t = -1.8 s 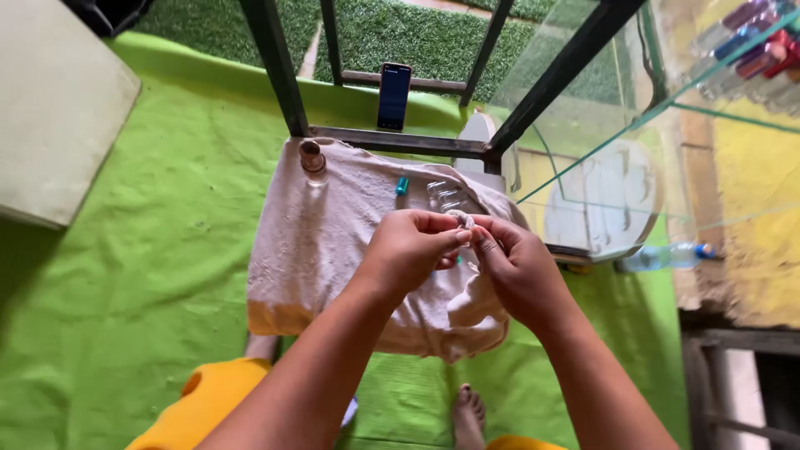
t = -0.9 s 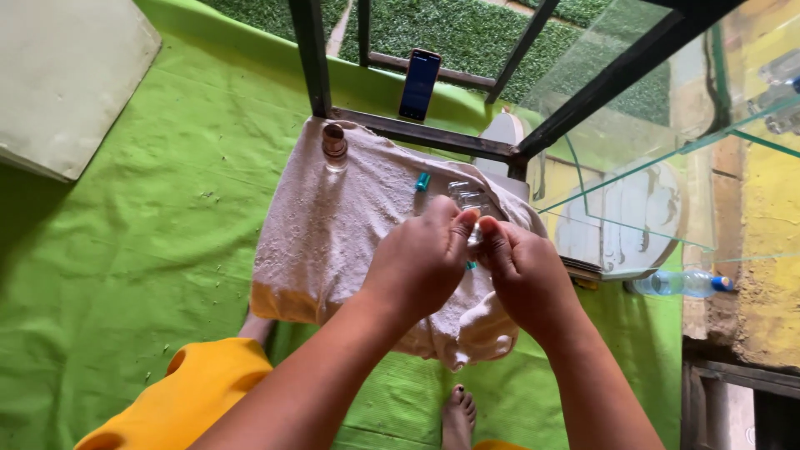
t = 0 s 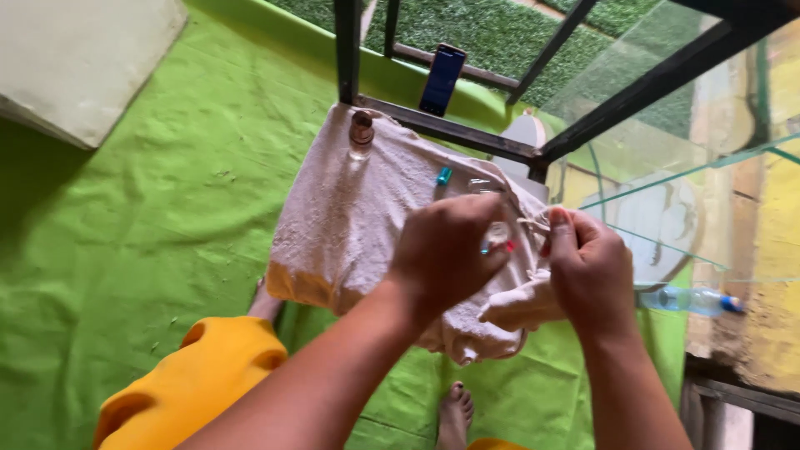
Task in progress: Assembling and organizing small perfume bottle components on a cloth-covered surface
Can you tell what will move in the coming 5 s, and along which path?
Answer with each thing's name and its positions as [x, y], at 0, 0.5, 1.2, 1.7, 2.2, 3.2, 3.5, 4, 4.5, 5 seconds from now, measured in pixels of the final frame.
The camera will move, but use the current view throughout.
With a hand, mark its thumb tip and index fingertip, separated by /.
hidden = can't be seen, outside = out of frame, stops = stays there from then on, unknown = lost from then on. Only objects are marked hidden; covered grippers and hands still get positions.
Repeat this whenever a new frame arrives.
small clear glass perfume bottle: [498, 234] [545, 238] hidden hidden [549, 257] [492, 254] [487, 256] [497, 254] [501, 256] [506, 258]
pale pink cloth: [408, 234] [401, 236] [399, 231] [401, 220] [405, 228] [394, 226] [398, 230] [422, 228] [440, 227] [436, 228]
left hand: [501, 250]/[495, 224] [533, 228]/[557, 221] [495, 266]/[505, 264] [519, 240]/[510, 250] [547, 282]/[536, 283] [460, 205]/[511, 244] [459, 193]/[503, 249] [478, 198]/[521, 260] [480, 201]/[518, 256] [501, 206]/[528, 250]
right hand: [557, 213]/[543, 240] [549, 251]/[541, 250] [543, 291]/[539, 265] [518, 240]/[520, 207] [571, 236]/[539, 259] [503, 245]/[507, 230] [501, 252]/[498, 244] [502, 268]/[496, 259] [504, 265]/[497, 253] [527, 243]/[523, 237]

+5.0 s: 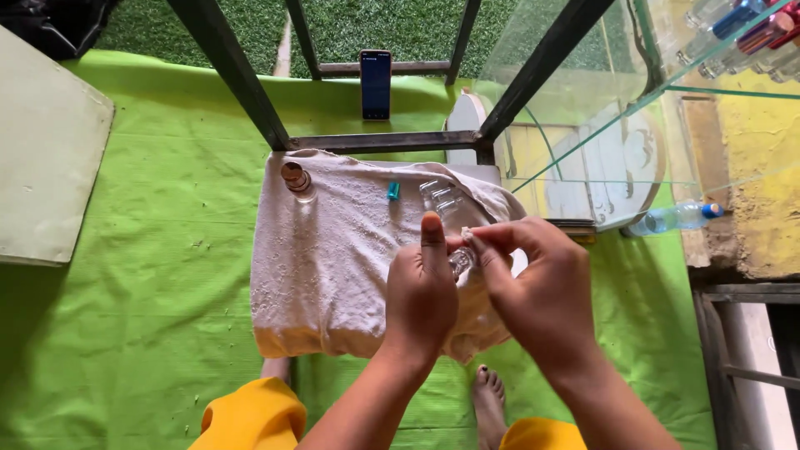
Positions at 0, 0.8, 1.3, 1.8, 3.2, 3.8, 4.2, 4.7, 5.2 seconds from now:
small clear glass perfume bottle: [460, 260] [447, 258] [451, 258] [456, 258] [427, 260] [432, 246] [429, 253] [412, 243] [439, 240]
left hand: [435, 218]/[483, 242] [431, 220]/[479, 254] [438, 225]/[479, 252] [441, 229]/[460, 274] [392, 223]/[445, 244] [395, 212]/[446, 227] [389, 218]/[439, 238] [400, 234]/[423, 231] [450, 237]/[442, 223]
right hand: [472, 242]/[467, 237] [454, 267]/[446, 254] [458, 263]/[449, 257] [480, 248]/[465, 246] [444, 266]/[440, 262] [473, 239]/[474, 239] [433, 275]/[435, 276] [444, 264]/[444, 264] [465, 251]/[461, 247]

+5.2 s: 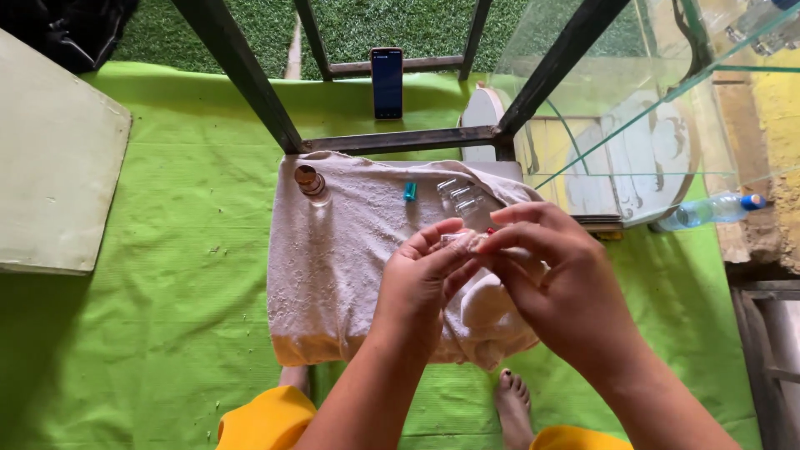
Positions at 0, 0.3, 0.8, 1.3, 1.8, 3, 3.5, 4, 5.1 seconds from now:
small clear glass perfume bottle: [458, 243] [471, 239] [444, 235] [482, 266] hidden hidden hidden [446, 289] [439, 289]
teal metallic bottle cap: [478, 262] [478, 262] [478, 262] [478, 262] [478, 262] [475, 257] [459, 261] [471, 250] [469, 252]
left hand: [469, 239]/[459, 225] [470, 229]/[478, 233] [431, 213]/[443, 236] [480, 254]/[476, 247] [438, 261]/[449, 252] [470, 253]/[481, 252] [457, 245]/[457, 266] [464, 250]/[470, 241] [462, 243]/[471, 246]
right hand: [487, 254]/[482, 251] [493, 247]/[491, 209] [527, 234]/[515, 211] [509, 283]/[519, 306] [555, 263]/[559, 263] [499, 264]/[499, 254] [481, 270]/[479, 267] [486, 258]/[475, 250] [479, 259]/[478, 256]

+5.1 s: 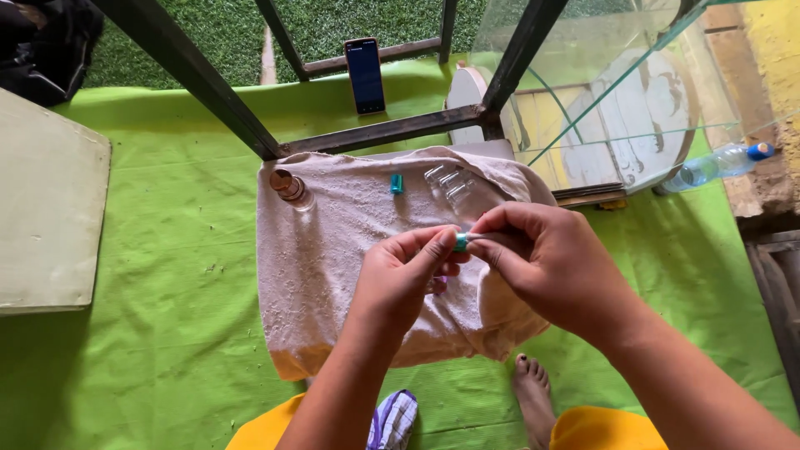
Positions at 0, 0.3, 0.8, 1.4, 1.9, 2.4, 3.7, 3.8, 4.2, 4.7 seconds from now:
small clear glass perfume bottle: [434, 285] [423, 294] [437, 282] [433, 274] [427, 288] hidden [436, 275] [432, 276] [423, 264] [413, 279]
teal metallic bottle cap: [459, 243] [444, 250] [451, 235] [449, 236] [439, 253] [455, 242] [445, 244] [445, 239] [423, 230] [400, 227]
left hand: [452, 234]/[464, 235] [436, 216]/[446, 254] [449, 238]/[457, 228] [430, 222]/[463, 224] [436, 225]/[441, 275] [449, 229]/[448, 249] [429, 217]/[464, 255] [421, 213]/[462, 234] [409, 211]/[433, 233] [386, 216]/[408, 235]
right hand: [471, 249]/[470, 245] [457, 258]/[464, 257] [469, 239]/[469, 239] [464, 247]/[466, 239] [459, 255]/[458, 251] [460, 247]/[461, 242] [459, 246]/[460, 242] [462, 242]/[462, 241] [453, 269]/[455, 259] [475, 225]/[466, 222]

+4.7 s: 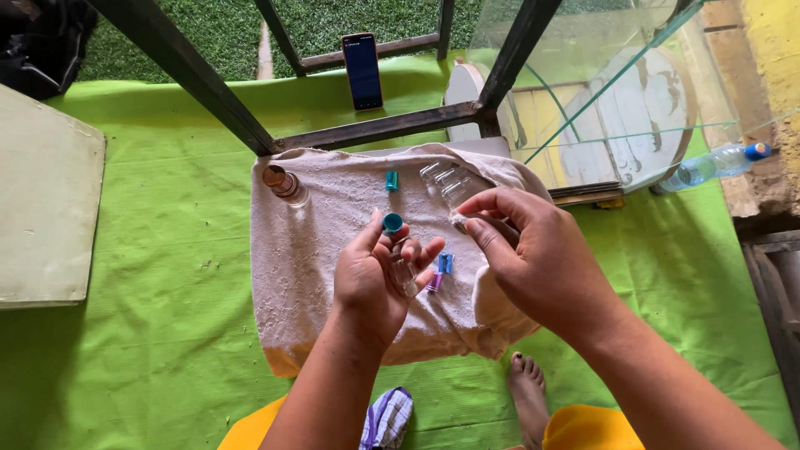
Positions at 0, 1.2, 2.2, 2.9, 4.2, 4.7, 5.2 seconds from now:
small clear glass perfume bottle: [405, 276] [423, 278] hidden [392, 276] hidden hidden hidden
teal metallic bottle cap: [392, 224] [438, 229] [447, 236] [400, 218] [419, 196] [408, 198] [422, 201]
pale pink cloth: [394, 256] [400, 260] [411, 278] [397, 262] [384, 260] stops
left hand: [379, 213]/[400, 233] [430, 208]/[440, 227] [459, 249]/[448, 233] [409, 237]/[411, 223] [415, 207]/[418, 189] [400, 198]/[397, 177] [426, 214]/[429, 193]
right hand: [467, 223]/[458, 219] [463, 227]/[448, 215] [454, 206]/[462, 246] [407, 224]/[397, 212] [425, 202]/[418, 193] [414, 209]/[406, 192] [434, 199]/[416, 192]

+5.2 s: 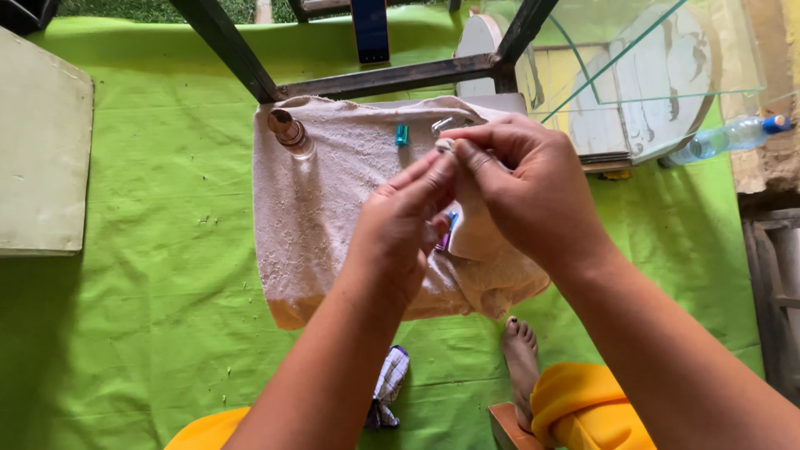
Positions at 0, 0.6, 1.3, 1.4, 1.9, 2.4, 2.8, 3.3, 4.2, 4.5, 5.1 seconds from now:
teal metallic bottle cap: [446, 150] [469, 166] [459, 149] [457, 146] [465, 162] [474, 178] [484, 179] [473, 175] hidden hidden hidden
left hand: [450, 165]/[451, 144] [461, 160]/[474, 154] [454, 156]/[456, 146] [456, 156]/[453, 146] [457, 152]/[478, 154] [482, 188]/[480, 152] [486, 186]/[489, 124] [474, 179]/[475, 123] [483, 180]/[485, 186] [454, 173]/[459, 166] [418, 139]/[419, 124]
right hand: [461, 147]/[441, 140] [474, 141]/[458, 142] [473, 138]/[461, 140] [470, 146]/[459, 140] [465, 141]/[446, 130] [471, 147]/[486, 201] [485, 136]/[498, 209] [470, 135]/[501, 216] [449, 185]/[448, 180] [445, 191]/[431, 144] [456, 188]/[471, 144]

